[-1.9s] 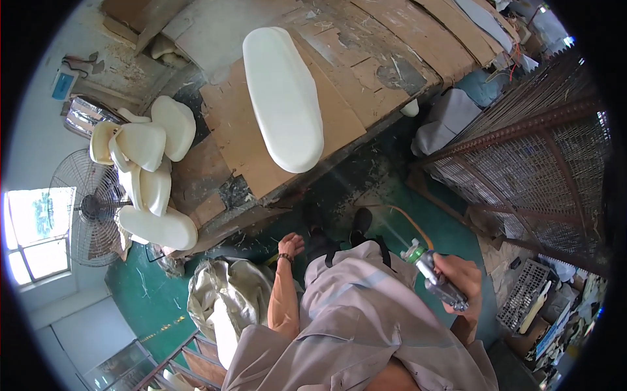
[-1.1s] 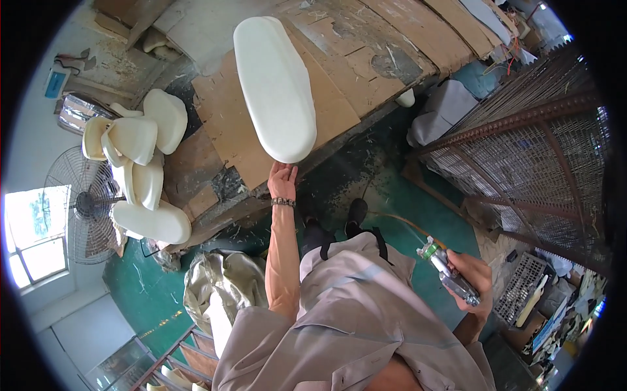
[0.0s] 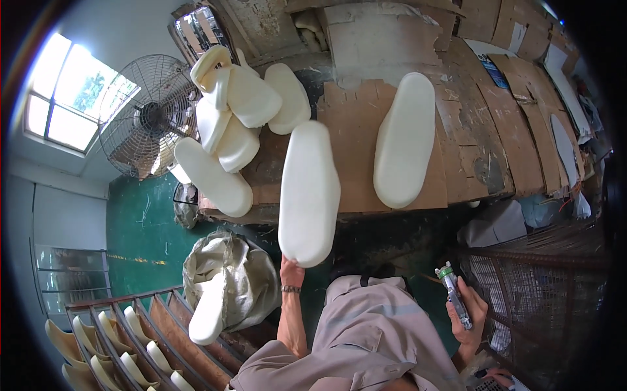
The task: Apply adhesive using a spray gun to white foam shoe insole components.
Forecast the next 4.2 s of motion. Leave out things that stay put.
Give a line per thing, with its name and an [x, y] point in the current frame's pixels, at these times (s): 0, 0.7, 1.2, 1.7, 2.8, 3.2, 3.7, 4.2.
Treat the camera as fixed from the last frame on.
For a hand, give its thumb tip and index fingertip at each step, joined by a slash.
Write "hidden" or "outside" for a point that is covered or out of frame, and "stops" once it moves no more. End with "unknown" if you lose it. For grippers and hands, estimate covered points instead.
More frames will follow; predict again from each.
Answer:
metal spray gun with green collar: [454, 293] [442, 291] [463, 298] [474, 316] [478, 334] [481, 329] [486, 309] [491, 288]
white foam insole: [310, 194] [289, 181] [278, 183] stops
left hand: [296, 261]/[292, 242] [285, 235]/[280, 224] [313, 256]/[312, 255] [322, 265]/[320, 263] [343, 259]/[342, 254] [368, 211]/[363, 201] [378, 204]/[378, 192] [388, 191]/[385, 179]
right hand: [453, 302]/[461, 277] [440, 302]/[450, 275] [460, 302]/[481, 281] [465, 325]/[486, 304] [470, 349]/[483, 323] [477, 337]/[490, 316] [483, 318]/[494, 295] [486, 296]/[499, 272]

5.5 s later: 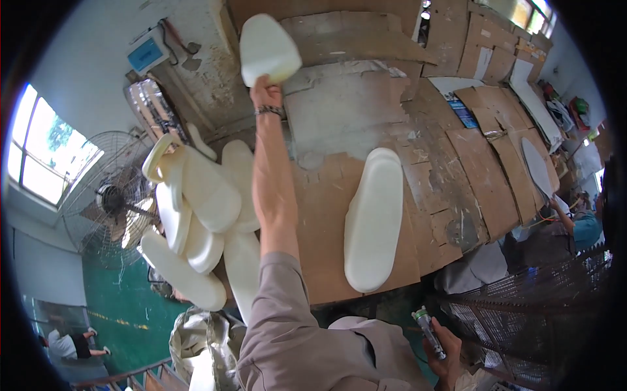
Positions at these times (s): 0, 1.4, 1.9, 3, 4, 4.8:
metal spray gun with green collar: [429, 332] [462, 382] [448, 373] [445, 369] [457, 390] outside
left hand: [265, 76]/[262, 69] [347, 308]/[344, 301] [402, 305]/[411, 296] [371, 308]/[373, 307] [320, 345]/[316, 343] [333, 326]/[332, 323]
right hand: [428, 342]/[436, 318] [454, 388]/[470, 371] [444, 379]/[458, 361] [440, 379]/[451, 357] outside/[465, 380] outside/[464, 385]

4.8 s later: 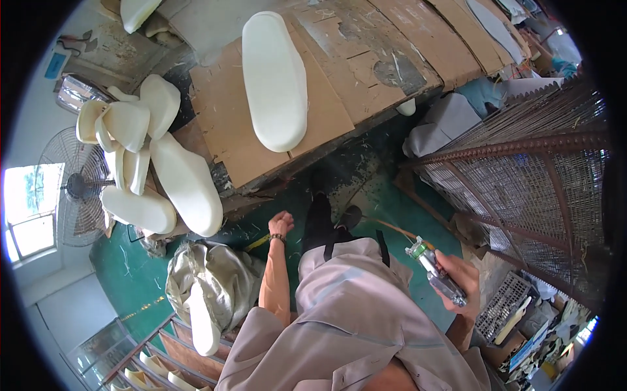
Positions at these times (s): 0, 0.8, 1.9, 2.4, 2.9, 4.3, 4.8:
metal spray gun with green collar: [435, 271] [452, 252] [363, 142] [350, 133] [356, 131] [429, 268] [439, 262]
white foam insole: [275, 82] [278, 79] [209, 11] outside outside stops
left hand: [287, 213]/[286, 210] [278, 150]/[274, 141] [213, 79]/[202, 71] outside [252, 80]/[247, 79] [290, 246]/[291, 244] [293, 210]/[292, 208]
right hand: [433, 302]/[437, 252] [445, 268]/[456, 237] [358, 155]/[357, 109] [344, 140]/[346, 102] [350, 138]/[354, 95] [431, 272]/[442, 244] [437, 272]/[446, 243]

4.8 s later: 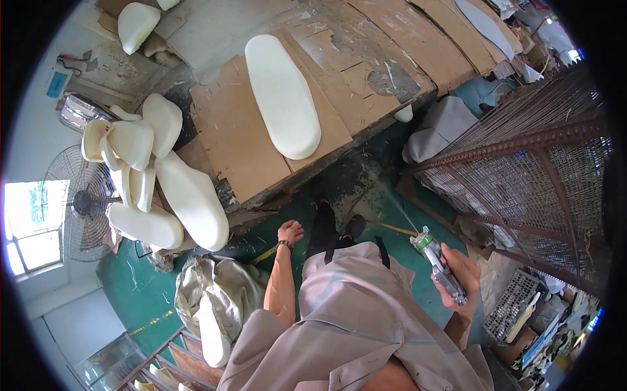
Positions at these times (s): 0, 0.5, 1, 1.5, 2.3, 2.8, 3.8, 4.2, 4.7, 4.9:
metal spray gun with green collar: [438, 265] [435, 279] [444, 257] [443, 243] [381, 179] [345, 145] [332, 67] stops
white foam insole: [283, 97] [283, 97] [286, 97] [279, 94] outside outside [149, 7] [149, 7] hidden hidden
left hand: [297, 221]/[296, 220] [296, 197]/[294, 193] [293, 159]/[287, 153] [293, 149]/[288, 142] [192, 35]/[183, 28] [158, 12]/[161, 9] [271, 241]/[272, 241] [284, 256]/[285, 256] [279, 306]/[280, 304] [282, 317]/[283, 315]
right hand: [435, 275]/[443, 247] [439, 283]/[441, 257] [440, 268]/[451, 236] [439, 252]/[449, 221] [380, 192]/[379, 153] [342, 156]/[343, 117] [322, 95]/[331, 76] [322, 96]/[328, 80] [260, 237]/[255, 233] [240, 260]/[235, 258]

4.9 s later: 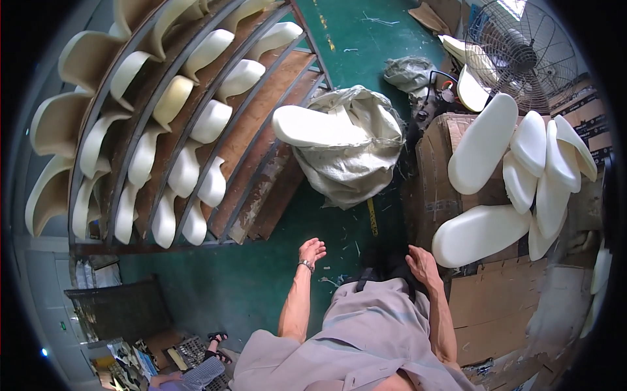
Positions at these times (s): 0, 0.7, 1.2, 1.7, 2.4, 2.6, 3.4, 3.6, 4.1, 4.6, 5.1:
white foam insole: [313, 127] [313, 127] [355, 134] [389, 177] [394, 159] [396, 161] [369, 151] [371, 149] [367, 152] [388, 181] [389, 223]
stack of nested white foam insoles: hidden [349, 126] [349, 126] [349, 126] [349, 142] [353, 149] [345, 147] [343, 147] [351, 141] [370, 171] [361, 193]
grey-white woven sack: [348, 147] [348, 147] [348, 147] [348, 147] [348, 147] [348, 147] [352, 139] [355, 145] [353, 141] [360, 138] [364, 150]
left hand: [318, 241]/[317, 238] [268, 141]/[251, 152] [357, 146]/[345, 137] [355, 137]/[345, 128] [338, 123]/[310, 117] [335, 134]/[305, 130] [337, 133]/[330, 130] [346, 133]/[338, 130] [359, 124]/[343, 117] [368, 170]/[355, 168] [357, 213]/[354, 202]
right hand: [409, 258]/[412, 247] [416, 220]/[419, 219] [407, 162]/[405, 169] [408, 175]/[411, 167] [413, 167]/[415, 157] [414, 168]/[415, 159] [386, 160]/[379, 146] [388, 164]/[381, 148] [386, 175]/[377, 157] [400, 178]/[400, 169] [401, 211]/[404, 202]

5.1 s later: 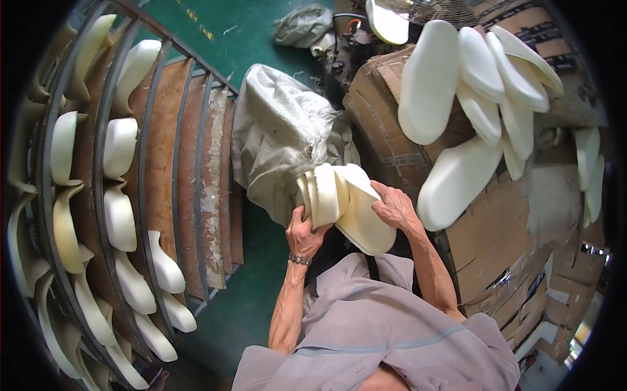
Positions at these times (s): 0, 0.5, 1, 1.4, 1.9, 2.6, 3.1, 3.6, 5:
metal spray gun with green collar: hidden [499, 277] [499, 277] [499, 277] [499, 277] [499, 277] [499, 277] [499, 277] [471, 387]
white foam insole: [365, 210] [504, 345] [517, 386] [526, 342] [524, 323] [548, 334] [537, 315] [538, 316] [526, 324]
stack of nested white foam insoles: [321, 195] [477, 304] [545, 370] [545, 340] [523, 304] [507, 320] [552, 309] [558, 306] [554, 313]
left hand: [331, 223]/[320, 212] [374, 286]/[359, 281] [502, 347]/[507, 347] [489, 311]/[491, 311] [477, 272]/[474, 256] [486, 253]/[486, 249] [494, 274]/[492, 250] [495, 276]/[494, 255] [360, 248]/[361, 243]
right hand: [379, 202]/[375, 188] [431, 281]/[425, 252] [489, 365]/[507, 345] [482, 338]/[495, 329] [473, 315]/[480, 303] [509, 310]/[513, 300] [495, 289]/[493, 285] [484, 282]/[488, 283] [458, 384]/[476, 381]

